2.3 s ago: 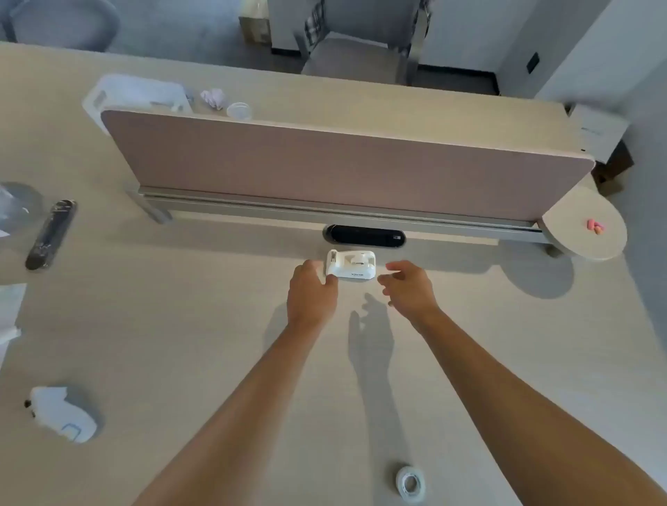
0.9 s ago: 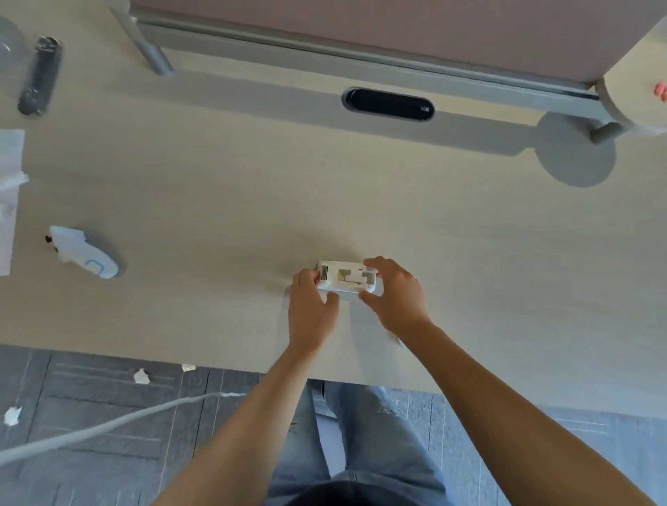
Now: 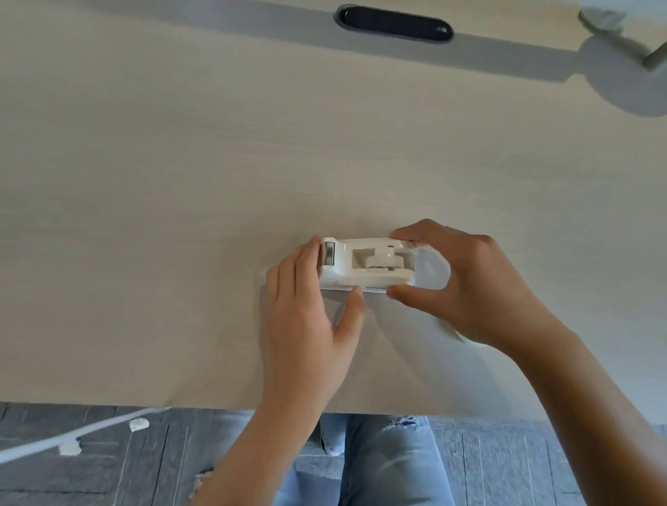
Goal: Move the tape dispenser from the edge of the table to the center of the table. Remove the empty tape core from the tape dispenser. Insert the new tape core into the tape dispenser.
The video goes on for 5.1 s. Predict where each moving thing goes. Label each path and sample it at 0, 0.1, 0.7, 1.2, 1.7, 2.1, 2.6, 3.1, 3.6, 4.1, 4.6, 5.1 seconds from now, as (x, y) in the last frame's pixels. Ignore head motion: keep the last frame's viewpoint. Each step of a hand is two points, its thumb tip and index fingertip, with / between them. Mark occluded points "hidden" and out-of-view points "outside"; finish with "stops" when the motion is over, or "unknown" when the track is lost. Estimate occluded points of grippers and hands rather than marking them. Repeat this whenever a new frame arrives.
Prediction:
empty tape core ring: (384, 260) (383, 263) (384, 282) (385, 277) (410, 267) (454, 342) (469, 389) (468, 388) (466, 364) (460, 358) (510, 391) (537, 374)
small white plastic spindle: (384, 254) (383, 257) hidden hidden (410, 270) (455, 349) (474, 400) (474, 400) (473, 376) (475, 367) (595, 384) (584, 372)
left hand: (353, 287)/(316, 243) (354, 290)/(318, 247) (362, 310)/(312, 257) (380, 343)/(354, 295) (380, 348)/(348, 306) (438, 355)/(452, 343) (450, 383)/(466, 394) (456, 396)/(463, 403) (451, 367)/(462, 391) (459, 373)/(464, 387) (514, 392)/(510, 381) (490, 360)/(503, 340)
right hand: (391, 292)/(394, 243) (389, 294)/(392, 244) (376, 294)/(371, 262) (393, 279)/(384, 271) (430, 267)/(425, 263) (483, 342)/(471, 332) (514, 426)/(484, 396) (506, 416)/(476, 381) (501, 385)/(477, 353) (471, 382)/(488, 355) (600, 395)/(602, 379) (596, 383)/(593, 369)

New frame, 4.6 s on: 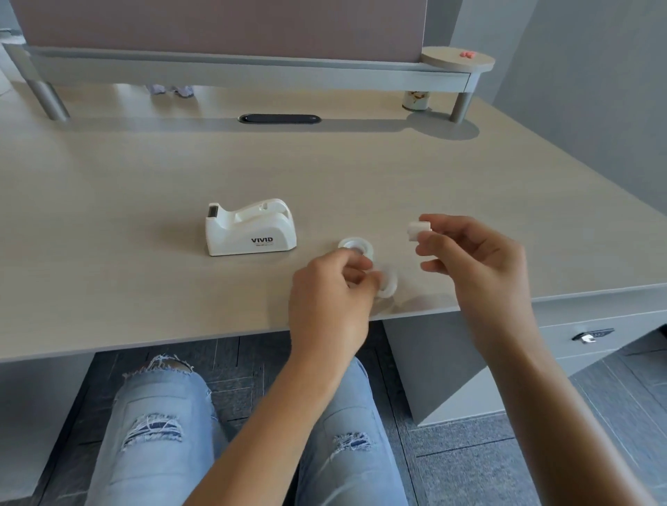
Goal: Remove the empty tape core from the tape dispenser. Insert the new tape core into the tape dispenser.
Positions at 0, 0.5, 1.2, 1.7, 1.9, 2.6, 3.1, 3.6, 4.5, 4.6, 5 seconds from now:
empty tape core ring: (385, 282) (410, 272) (410, 272) (410, 272) (410, 272) hidden hidden hidden hidden hidden hidden
roll of clear tape: (355, 248) (367, 250) (344, 309) (324, 248) (315, 230) (302, 222) (303, 225) (305, 228) (298, 245) (299, 246) (306, 244)
small white plastic spindle: (419, 231) (423, 239) (392, 268) (355, 246) (332, 231) (313, 222) (320, 226) (321, 228) (312, 244) (313, 245) (319, 243)
left hand: (378, 270)/(374, 264) (361, 262)/(365, 242) (331, 319)/(338, 301) (313, 250)/(326, 252) (303, 242)/(318, 231) (295, 239)/(302, 219) (303, 245)/(306, 221) (308, 246)/(309, 223) (299, 258)/(305, 239) (298, 258)/(305, 241) (300, 253)/(307, 236)
right hand: (425, 236)/(422, 225) (433, 243)/(428, 236) (396, 269)/(397, 257) (357, 260)/(363, 236) (336, 241)/(342, 223) (327, 227)/(326, 207) (340, 226)/(330, 217) (346, 225)/(332, 217) (339, 230)/(323, 232) (337, 232)/(323, 231) (338, 235)/(327, 227)

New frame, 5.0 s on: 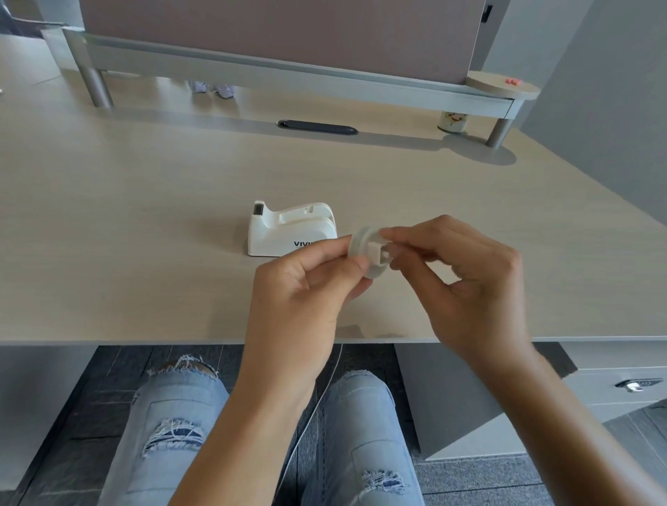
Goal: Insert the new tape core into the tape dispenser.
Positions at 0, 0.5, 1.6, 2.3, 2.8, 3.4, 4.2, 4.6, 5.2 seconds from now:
roll of clear tape: (368, 252) (361, 244) (358, 253) (358, 257) (366, 254) (358, 255) (335, 208) (328, 195) (327, 187)
small white plastic spindle: (378, 254) (367, 247) (358, 249) (356, 253) (370, 253) (357, 256) (334, 206) (326, 192) (324, 191)
left hand: (360, 262)/(369, 244) (348, 259)/(356, 245) (350, 258)/(347, 250) (352, 257)/(352, 251) (339, 266)/(354, 259) (334, 257)/(339, 240) (313, 211)/(316, 202) (311, 197)/(315, 193) (249, 216)/(247, 195)
right hand: (399, 247)/(390, 237) (381, 254)/(385, 228) (376, 256)/(375, 246) (373, 257)/(374, 249) (387, 251)/(382, 248) (358, 267)/(352, 245) (332, 207)/(328, 205) (328, 197)/(322, 192) (324, 194)/(335, 183)

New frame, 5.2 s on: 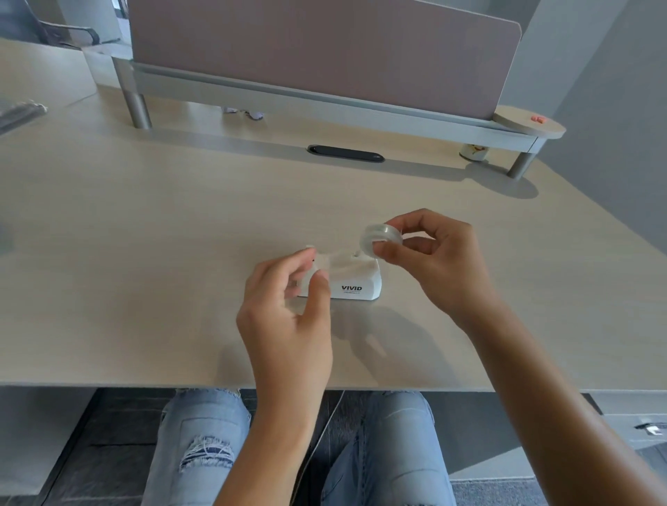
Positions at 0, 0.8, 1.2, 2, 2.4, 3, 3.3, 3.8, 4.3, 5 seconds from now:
white tape dispenser: (343, 279) (342, 276) (342, 276) (345, 279) (345, 276) (352, 277) (355, 281) (354, 280) (355, 281) (364, 282)
roll of clear tape: (380, 240) (358, 254) (354, 257) (352, 257) (354, 257) (356, 257) (358, 256) (357, 257) (354, 257) (353, 254)
small white plastic spindle: (379, 245) (363, 258) (356, 263) (353, 263) (356, 262) (359, 262) (359, 262) (359, 262) hidden hidden
left hand: (314, 272)/(314, 252) (338, 280)/(310, 246) (337, 282)/(311, 246) (337, 268)/(326, 246) (349, 280)/(311, 236) (346, 285)/(342, 253) (341, 280)/(343, 245) (349, 286)/(340, 258) (349, 289)/(341, 261) (343, 255)/(348, 250)
right hand: (378, 247)/(388, 236) (358, 261)/(358, 247) (364, 257)/(356, 251) (366, 262)/(365, 245) (374, 257)/(362, 245) (378, 255)/(368, 247) (380, 256)/(372, 250) (372, 254)/(366, 248) (367, 253)/(358, 250) (366, 257)/(369, 235)

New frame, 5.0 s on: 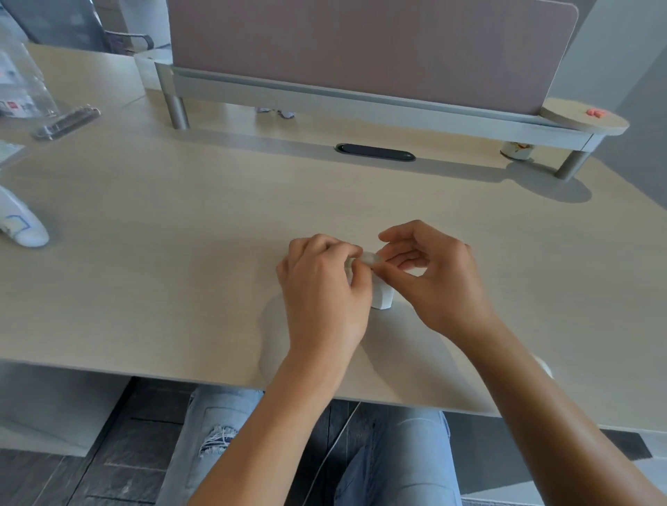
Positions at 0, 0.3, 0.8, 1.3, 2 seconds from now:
white tape dispenser: (375, 289) (375, 289) (375, 289) (352, 283) (343, 279)
left hand: (355, 262)/(361, 256) (364, 248)/(370, 256) (351, 235)/(357, 242) (303, 230)/(313, 235) (277, 236)/(291, 236)
right hand: (379, 264)/(384, 241) (388, 268)/(386, 246) (376, 265)/(373, 240) (356, 261)/(362, 244) (341, 233)/(347, 241)

